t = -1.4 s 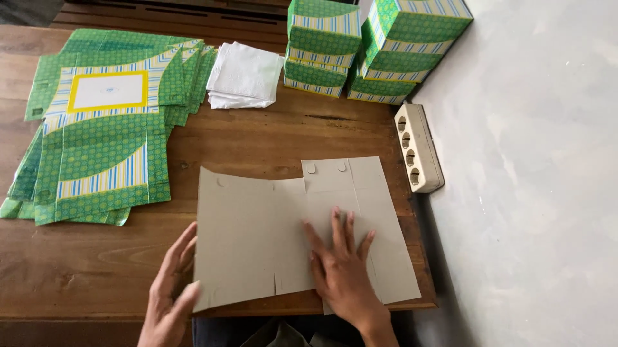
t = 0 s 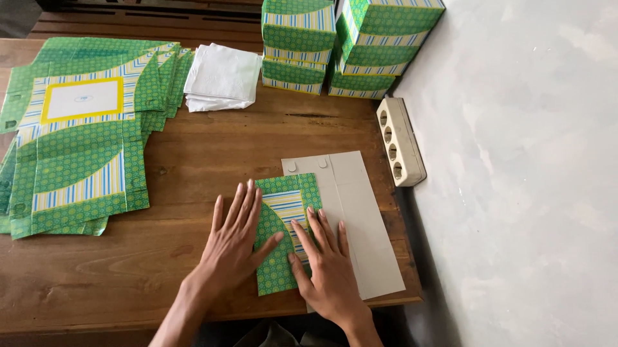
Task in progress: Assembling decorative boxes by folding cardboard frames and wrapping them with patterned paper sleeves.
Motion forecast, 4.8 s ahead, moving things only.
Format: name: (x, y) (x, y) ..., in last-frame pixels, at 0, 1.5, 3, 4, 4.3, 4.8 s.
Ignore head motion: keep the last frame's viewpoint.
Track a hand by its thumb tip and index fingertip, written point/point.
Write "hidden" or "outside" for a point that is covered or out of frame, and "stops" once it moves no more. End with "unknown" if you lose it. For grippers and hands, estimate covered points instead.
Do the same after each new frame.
left hand: (281, 237)/(260, 188) (272, 231)/(254, 191) (269, 267)/(265, 229) (258, 260)/(279, 227) (270, 255)/(274, 221) (288, 254)/(294, 221)
right hand: (290, 254)/(293, 220) (289, 254)/(291, 221) (310, 239)/(319, 213) (315, 242)/(318, 218) (314, 242)/(316, 220) (308, 242)/(311, 220)

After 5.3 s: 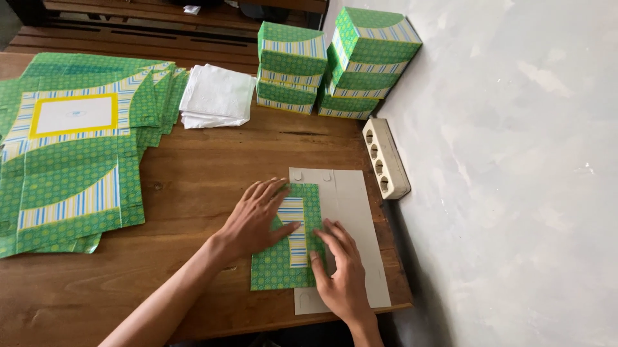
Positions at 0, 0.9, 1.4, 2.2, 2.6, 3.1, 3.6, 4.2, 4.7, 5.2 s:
green patterned cardboard box blank with grey inside: (317, 239) (308, 243) (299, 248) (255, 239) (244, 246) (239, 244) (240, 246) (243, 245) (255, 248) (241, 249)
left hand: (301, 225)/(293, 189) (276, 197)/(268, 187) (268, 195)/(265, 187) (221, 184)/(240, 176) (312, 264)/(316, 230) (316, 270)/(319, 228) (315, 268)/(316, 221) (298, 259)/(295, 202) (295, 260)/(298, 211) (229, 195)/(217, 162)
right hand: (313, 251)/(314, 230) (314, 252)/(311, 230) (304, 259)/(296, 264) (356, 243)/(356, 227) (350, 246)/(349, 231) (350, 258)/(335, 234) (332, 265)/(334, 224) (354, 252)/(356, 223) (359, 244)/(353, 214) (282, 276)/(276, 248)

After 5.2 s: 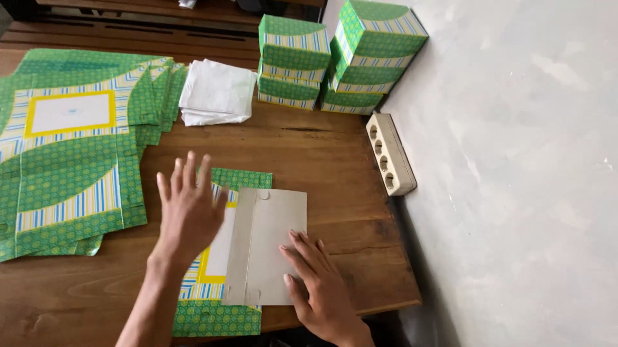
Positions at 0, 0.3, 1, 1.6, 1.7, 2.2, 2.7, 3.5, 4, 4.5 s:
left hand: (232, 194)/(219, 161) (287, 252)/(287, 201) (288, 269)/(285, 200) (289, 270)/(285, 200) (289, 270)/(285, 200) (290, 270)/(284, 202) (289, 270)/(285, 199) (288, 269)/(253, 181) (275, 251)/(229, 201) (283, 253)/(236, 220)
right hand: (288, 276)/(282, 247) (296, 273)/(290, 239) (305, 231)/(313, 197) (305, 266)/(320, 226) (305, 252)/(319, 213) (306, 223)/(319, 192) (308, 276)/(323, 235) (307, 236)/(319, 201) (313, 275)/(322, 238) (314, 273)/(320, 238)

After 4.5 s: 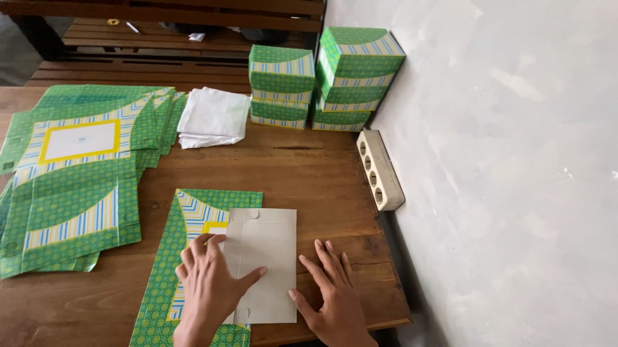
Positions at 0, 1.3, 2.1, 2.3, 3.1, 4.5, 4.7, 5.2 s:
green patterned cardboard box blank with grey inside: (224, 267) (235, 264) (248, 183) (253, 202) (253, 204) (242, 204) (244, 210) (240, 206)
left hand: (266, 270)/(222, 238) (268, 234)/(270, 226) (173, 164)/(174, 150) (180, 184)/(172, 179) (281, 276)/(288, 222) (283, 256)/(287, 219) (294, 235)/(289, 217) (286, 217)/(291, 213)
right hand: (292, 290)/(300, 255) (298, 286)/(307, 250) (321, 169)/(333, 171) (325, 185)/(334, 184) (321, 189)/(321, 191) (311, 229)/(312, 225) (312, 227)/(311, 224) (303, 222)/(307, 202)

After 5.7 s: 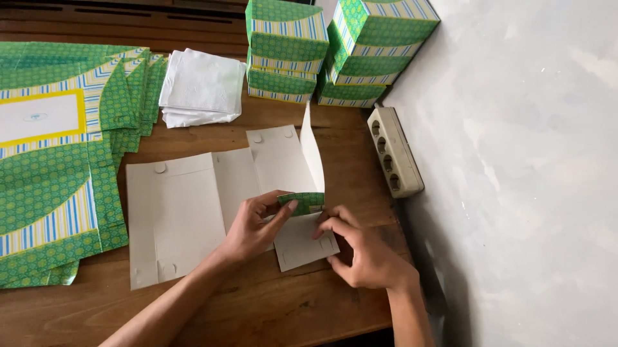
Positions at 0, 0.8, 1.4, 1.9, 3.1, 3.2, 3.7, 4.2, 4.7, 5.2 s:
green patterned cardboard box blank with grey inside: (239, 202) (247, 198) (248, 196) (251, 196) (255, 194) (255, 194) (256, 197) (254, 198) (263, 208) (304, 247)
left hand: (296, 205)/(303, 204) (304, 217)/(318, 216) (306, 222)/(320, 216) (317, 244)/(328, 226) (318, 244)/(323, 234) (317, 244)/(321, 234) (321, 247)/(324, 238) (321, 245)/(326, 236) (317, 276)/(326, 273) (291, 221)/(284, 241)
right hand: (331, 258)/(319, 242) (325, 224)/(324, 233) (329, 223)/(327, 225) (331, 233)/(333, 228) (332, 237)/(339, 240) (331, 239)/(338, 243) (328, 240)/(337, 241) (328, 239)/(333, 240) (360, 195)/(353, 197) (314, 234)/(302, 224)

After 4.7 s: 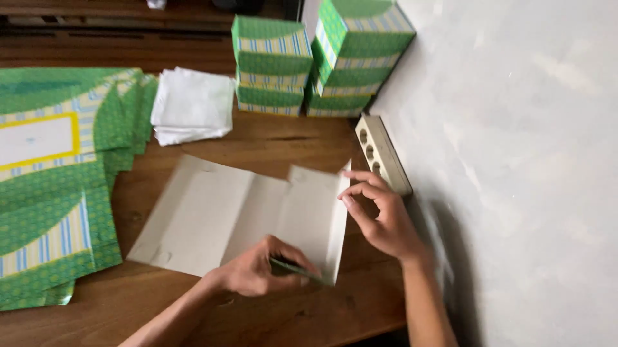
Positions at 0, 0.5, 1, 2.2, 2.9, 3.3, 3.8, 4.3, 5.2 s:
green patterned cardboard box blank with grey inside: (253, 217) (295, 253) (283, 225) (249, 218) (271, 192) (278, 188) (283, 190) (283, 189) (290, 189)
left hand: (308, 281)/(317, 278) (281, 228)/(275, 248) (229, 279)/(248, 199) (203, 235)/(186, 227) (243, 230)/(241, 225) (240, 217)/(240, 213) (248, 224)/(253, 218) (249, 227)/(254, 221) (261, 247)/(261, 237)
right hand: (346, 200)/(340, 202) (304, 240)/(292, 231) (299, 232)/(295, 201) (251, 257)/(237, 249) (250, 243)/(244, 245) (257, 236)/(257, 233) (261, 225)/(257, 232) (263, 225)/(263, 230) (264, 244)/(270, 231)

